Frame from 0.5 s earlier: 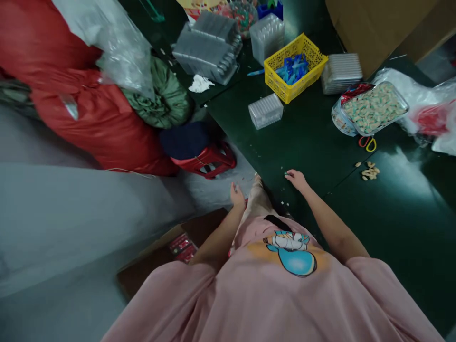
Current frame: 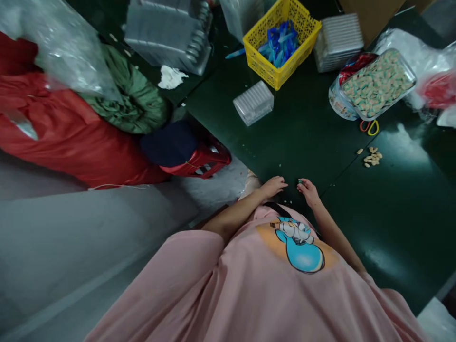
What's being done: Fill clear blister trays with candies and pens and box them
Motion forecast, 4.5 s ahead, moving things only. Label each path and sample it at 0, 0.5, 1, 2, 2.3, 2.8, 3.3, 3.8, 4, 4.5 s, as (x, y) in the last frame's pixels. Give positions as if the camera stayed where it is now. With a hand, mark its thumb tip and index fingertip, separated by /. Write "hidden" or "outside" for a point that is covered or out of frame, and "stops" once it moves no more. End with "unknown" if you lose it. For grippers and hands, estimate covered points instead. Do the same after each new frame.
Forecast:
small green candy: (300, 181) (288, 169) (288, 156) (288, 128) (287, 112) (284, 89) (234, 38) hidden hidden hidden
left hand: (283, 190)/(288, 187) (280, 180)/(280, 182) (241, 150)/(243, 149) (242, 90)/(245, 92) (233, 76)/(237, 79) (220, 52)/(223, 53) (221, 36)/(222, 42) (212, 46)/(207, 42) unknown
right hand: (299, 185)/(299, 181) (288, 172)/(286, 167) (281, 167)/(279, 169) (285, 125)/(290, 131) (285, 111)/(289, 117) (281, 89)/(286, 97) (234, 44)/(234, 46) (207, 44)/(203, 46) (207, 37)/(197, 28) (280, 51)/(284, 54)

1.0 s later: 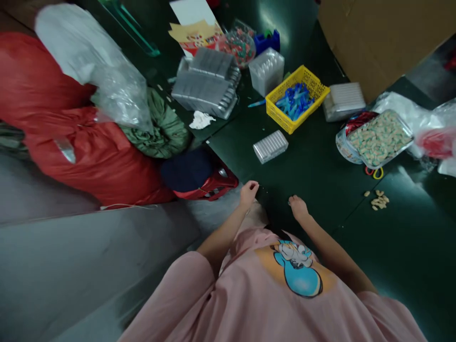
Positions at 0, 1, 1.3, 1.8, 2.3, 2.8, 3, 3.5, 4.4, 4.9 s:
small green candy: (300, 193) (302, 169) (302, 156) (301, 139) (263, 102) hidden hidden hidden hidden hidden
tall stack of clear blister trays: (266, 71) (266, 71) (266, 71) (266, 71) (266, 71) (266, 71) (266, 71) (266, 71) (276, 74) (276, 71)
left hand: (257, 185)/(259, 184) (261, 131)/(264, 133) (255, 120)/(258, 122) (246, 101)/(248, 101) (252, 96)/(251, 100) (243, 101)/(240, 99) unknown
right hand: (292, 202)/(289, 204) (299, 167)/(302, 171) (300, 155)/(303, 159) (298, 139)/(301, 144) (263, 106)/(262, 106) (240, 102)/(236, 103) (241, 98)/(234, 91) (299, 110)/(301, 111) (312, 151)/(316, 151) (311, 152)/(315, 152)

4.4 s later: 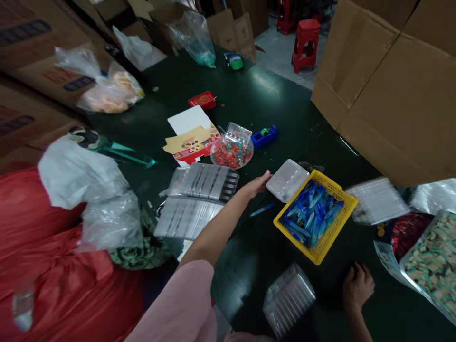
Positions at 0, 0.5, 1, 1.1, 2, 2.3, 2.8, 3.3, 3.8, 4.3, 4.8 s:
left hand: (272, 173)/(274, 176) (270, 157)/(265, 149) (262, 157)/(265, 150) (262, 159)/(268, 153) (267, 158)/(271, 155) (237, 145)/(237, 140) (227, 150)/(229, 145) (229, 150)/(230, 149) (251, 179)/(254, 175) (248, 194)/(249, 193) (247, 186)/(250, 186)

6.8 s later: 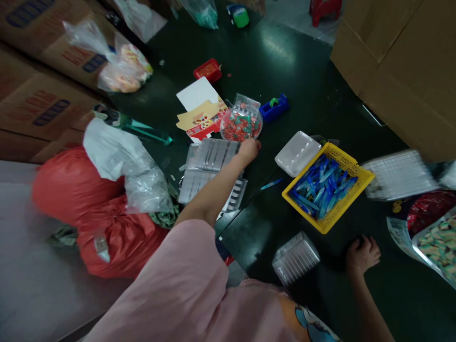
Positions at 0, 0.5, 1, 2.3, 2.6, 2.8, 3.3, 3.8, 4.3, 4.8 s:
small stack of clear blister trays: (296, 258) (296, 258) (296, 258) (296, 258) (296, 258) (296, 258) (319, 279) outside (374, 332) (348, 311)
left hand: (256, 148)/(258, 148) (250, 141)/(247, 135) (338, 291)/(344, 252) unknown
right hand: (357, 240)/(362, 235) (357, 237)/(361, 231) (365, 280)/(374, 253) unknown

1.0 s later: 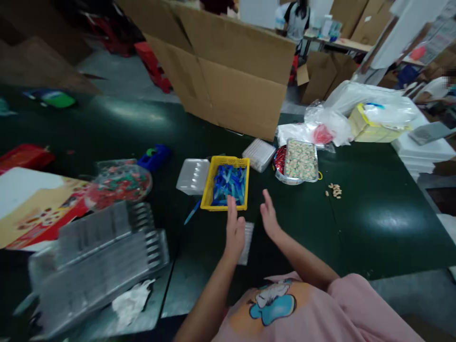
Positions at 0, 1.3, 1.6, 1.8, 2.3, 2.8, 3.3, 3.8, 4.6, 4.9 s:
small stack of clear blister trays: (245, 243) (245, 243) (245, 243) (245, 243) (267, 241) (313, 251) (307, 235) (299, 244) (290, 253) (288, 232)

